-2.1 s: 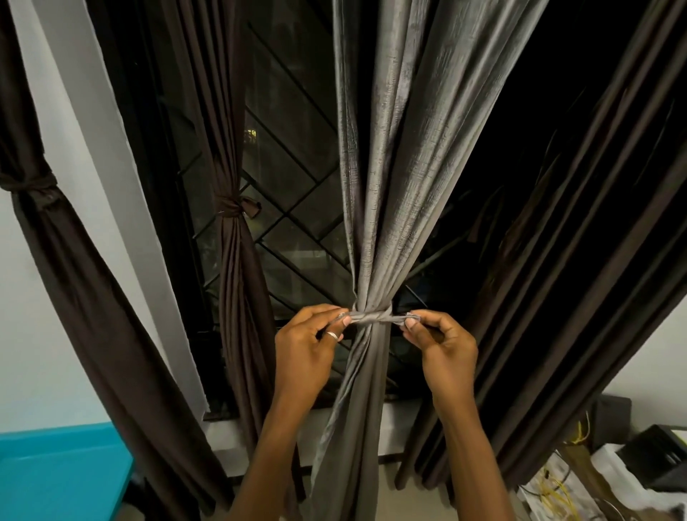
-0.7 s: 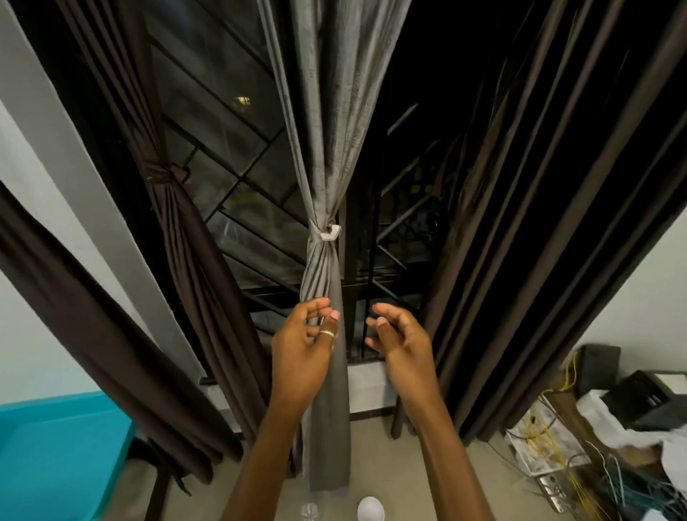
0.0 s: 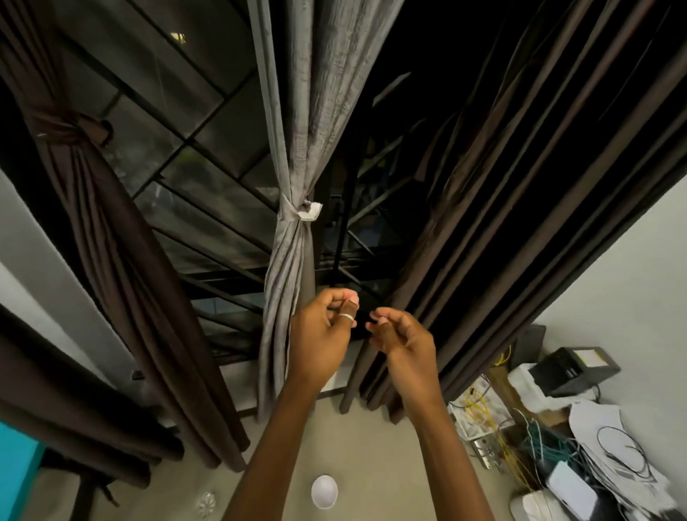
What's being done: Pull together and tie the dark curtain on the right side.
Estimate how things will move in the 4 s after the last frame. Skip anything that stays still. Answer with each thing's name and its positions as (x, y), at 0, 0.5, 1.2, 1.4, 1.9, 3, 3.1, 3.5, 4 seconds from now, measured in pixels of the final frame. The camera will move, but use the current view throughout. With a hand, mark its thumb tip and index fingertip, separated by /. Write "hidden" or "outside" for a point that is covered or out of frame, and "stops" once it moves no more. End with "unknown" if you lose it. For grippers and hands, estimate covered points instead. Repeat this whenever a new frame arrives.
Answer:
dark brown curtain: (472, 204) (472, 204) (509, 171) (504, 171) (505, 153) (488, 152) (489, 153) (508, 148) (509, 155)
left hand: (351, 302)/(357, 294) (405, 269)/(408, 265) (444, 257)/(443, 252) (469, 227)/(449, 214) (463, 180)/(455, 209) (432, 171)/(418, 187) (450, 177)/(440, 198) (467, 187)/(458, 173) (486, 184)/(465, 193)
right hand: (384, 322)/(376, 312) (440, 281)/(433, 274) (454, 189)/(460, 174) (461, 219)/(453, 218) (452, 239)/(452, 218) (539, 199)/(532, 198) (511, 210)/(511, 198) (463, 219)/(469, 185) (465, 221)/(462, 230)

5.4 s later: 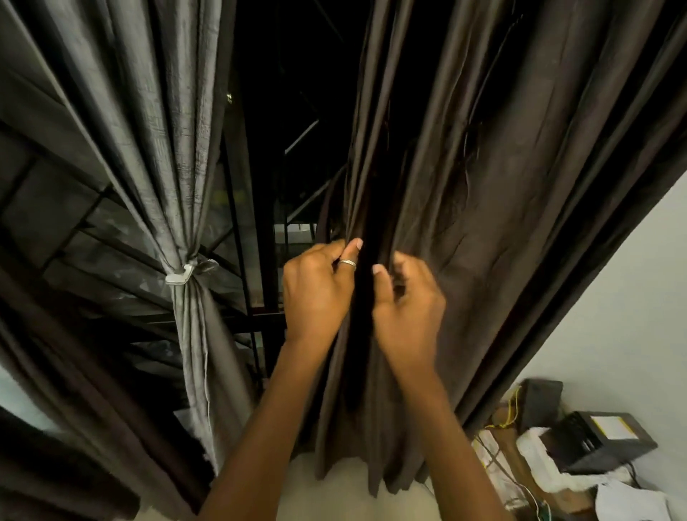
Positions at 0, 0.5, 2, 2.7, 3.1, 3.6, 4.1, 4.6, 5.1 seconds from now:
dark brown curtain: (413, 220) (405, 214) (419, 218) (412, 209) (416, 204) (398, 190) (391, 182) (393, 177) (409, 175)
left hand: (354, 238)/(353, 252) (354, 238)/(359, 260) (373, 242)/(364, 266) (412, 238)/(365, 245) (383, 238)/(369, 271) (382, 242)/(398, 243) (358, 225)/(369, 212) (353, 218)/(355, 211) (389, 229)/(382, 202)
right hand: (382, 269)/(383, 260) (364, 262)/(359, 250) (449, 271)/(457, 262) (373, 297)/(369, 301) (398, 281)/(399, 246) (414, 187)/(392, 182) (415, 200)/(387, 188) (393, 193)/(402, 177) (402, 204)/(395, 206)

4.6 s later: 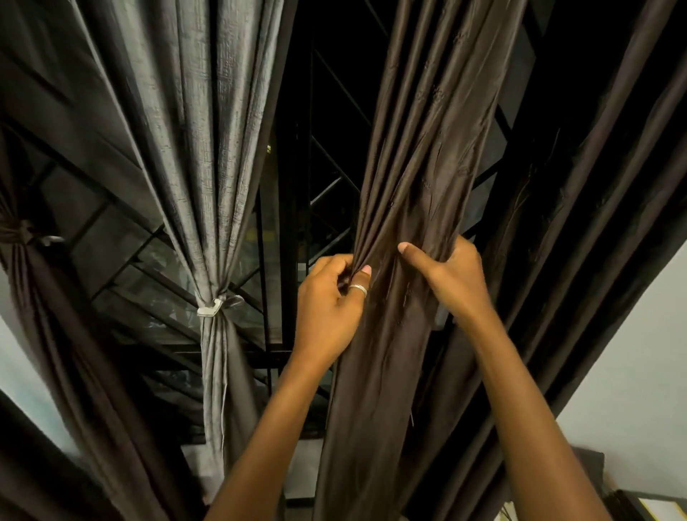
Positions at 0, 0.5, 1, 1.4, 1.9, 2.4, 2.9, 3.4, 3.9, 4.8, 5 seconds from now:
dark brown curtain: (403, 231) (416, 230) (420, 234) (419, 233) (424, 228) (421, 226) (433, 224) (426, 222) (440, 209) (439, 202) (442, 200)
brown fabric tieback: hidden hidden hidden hidden hidden (434, 271) (425, 279) (420, 273) (421, 265) (419, 254) (423, 250)
left hand: (365, 266)/(367, 259) (397, 277)/(392, 253) (391, 265)/(377, 247) (400, 245)/(413, 244) (402, 259)/(389, 225) (397, 256)/(405, 247) (411, 245)/(416, 255) (411, 260)/(414, 249) (425, 237)/(422, 267) (422, 248)/(427, 257) (417, 247)/(425, 239)
right hand: (403, 245)/(412, 230) (410, 255)/(404, 256) (415, 250)/(406, 239) (418, 257)/(406, 242) (419, 251)/(435, 264) (432, 262)/(439, 259) (440, 268)/(435, 258) (444, 271)/(431, 252) (449, 276)/(437, 249) (414, 284)/(409, 274) (434, 269)/(428, 260)

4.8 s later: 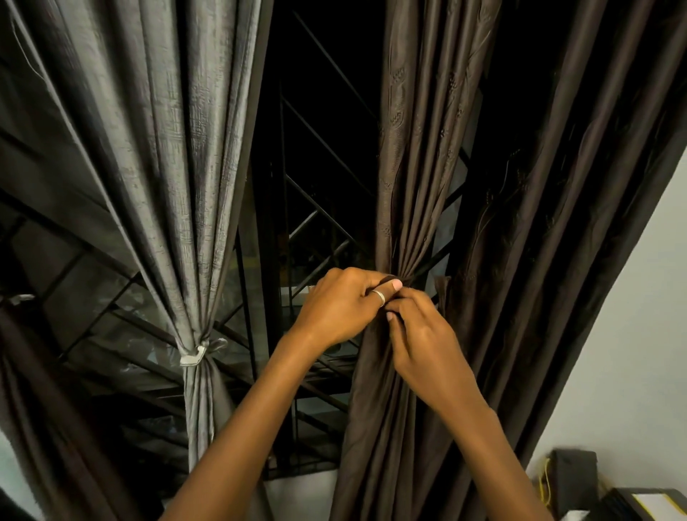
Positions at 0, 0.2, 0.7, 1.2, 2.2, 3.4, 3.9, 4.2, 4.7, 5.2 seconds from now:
dark brown curtain: (406, 236) (408, 235) (403, 228) (410, 219) (403, 228) (402, 235) (400, 234) (396, 234) (392, 227) (392, 227)
brown fabric tieback: (393, 285) (396, 282) (391, 276) (391, 263) (395, 280) (392, 292) (389, 289) (385, 285) (378, 262) (378, 262)
left hand: (394, 280)/(401, 286) (389, 279)/(397, 270) (380, 273)/(384, 270) (381, 273)/(381, 275) (387, 265)/(396, 268) (373, 277)/(371, 268) (354, 278)/(353, 269) (353, 273)/(352, 266) (377, 282)/(365, 261) (405, 304)/(403, 291)
right hand: (390, 314)/(385, 304) (407, 300)/(401, 291) (400, 275)/(404, 267) (385, 258)/(411, 254) (383, 296)/(393, 289) (415, 301)/(410, 299) (428, 297)/(424, 296) (414, 296)/(412, 294) (422, 298)/(423, 289) (511, 306)/(514, 296)

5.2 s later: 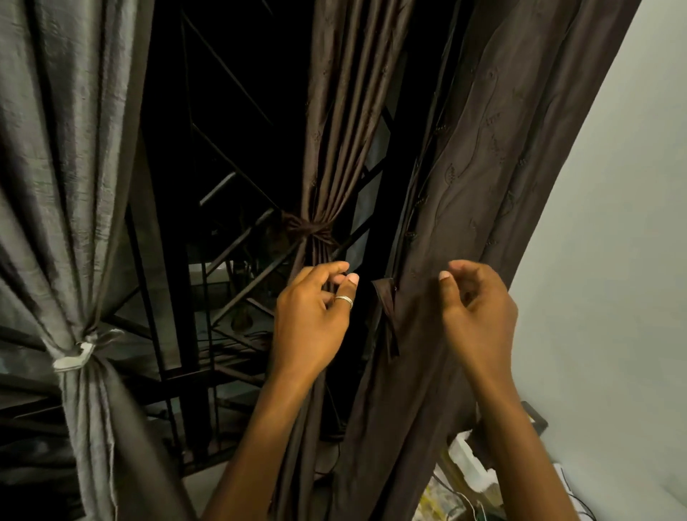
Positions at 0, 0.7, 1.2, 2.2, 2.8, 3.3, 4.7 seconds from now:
dark brown curtain: (462, 231) (471, 246) (471, 246) (471, 243) (494, 244) (472, 241) (488, 248)
left hand: (351, 275)/(346, 262) (432, 302)/(419, 289) (448, 285)/(416, 288) (421, 288)/(419, 303) (475, 290)/(435, 291) (410, 281)/(415, 312) (436, 286)/(434, 296)
right hand: (447, 272)/(449, 263) (445, 298)/(454, 280) (409, 341)/(406, 325) (489, 299)/(492, 311) (433, 320)/(425, 315) (489, 280)/(504, 264) (439, 301)/(436, 288)

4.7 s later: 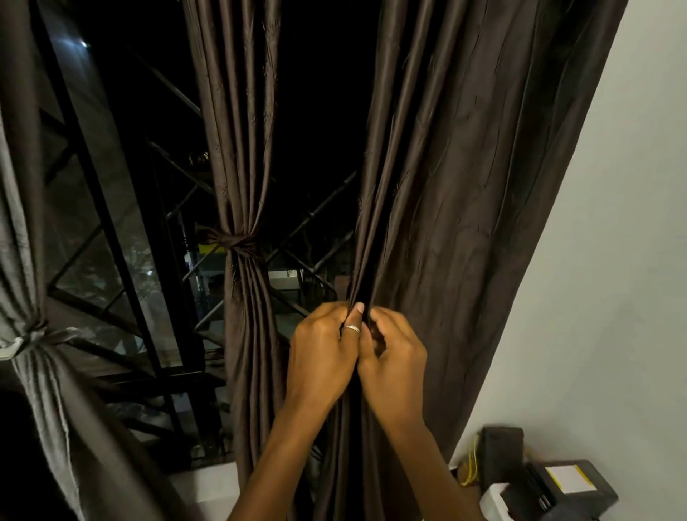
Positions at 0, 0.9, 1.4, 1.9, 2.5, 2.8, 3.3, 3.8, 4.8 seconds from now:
dark brown curtain: (429, 263) (425, 256) (403, 257) (397, 260) (389, 259) (387, 268) (381, 265) (386, 266) (394, 276)
left hand: (355, 306)/(362, 317) (336, 291)/(328, 333) (313, 289)/(303, 332) (368, 297)/(363, 330) (369, 297)/(362, 328) (364, 304)/(354, 333) (335, 306)/(356, 311) (352, 298)/(346, 320) (362, 318)/(364, 301)
right hand: (365, 324)/(363, 308) (400, 313)/(404, 288) (466, 291)/(501, 279) (389, 320)/(388, 329) (348, 361)/(347, 308) (386, 308)/(413, 272) (386, 314)/(377, 285) (388, 294)/(409, 301) (385, 304)/(384, 294)

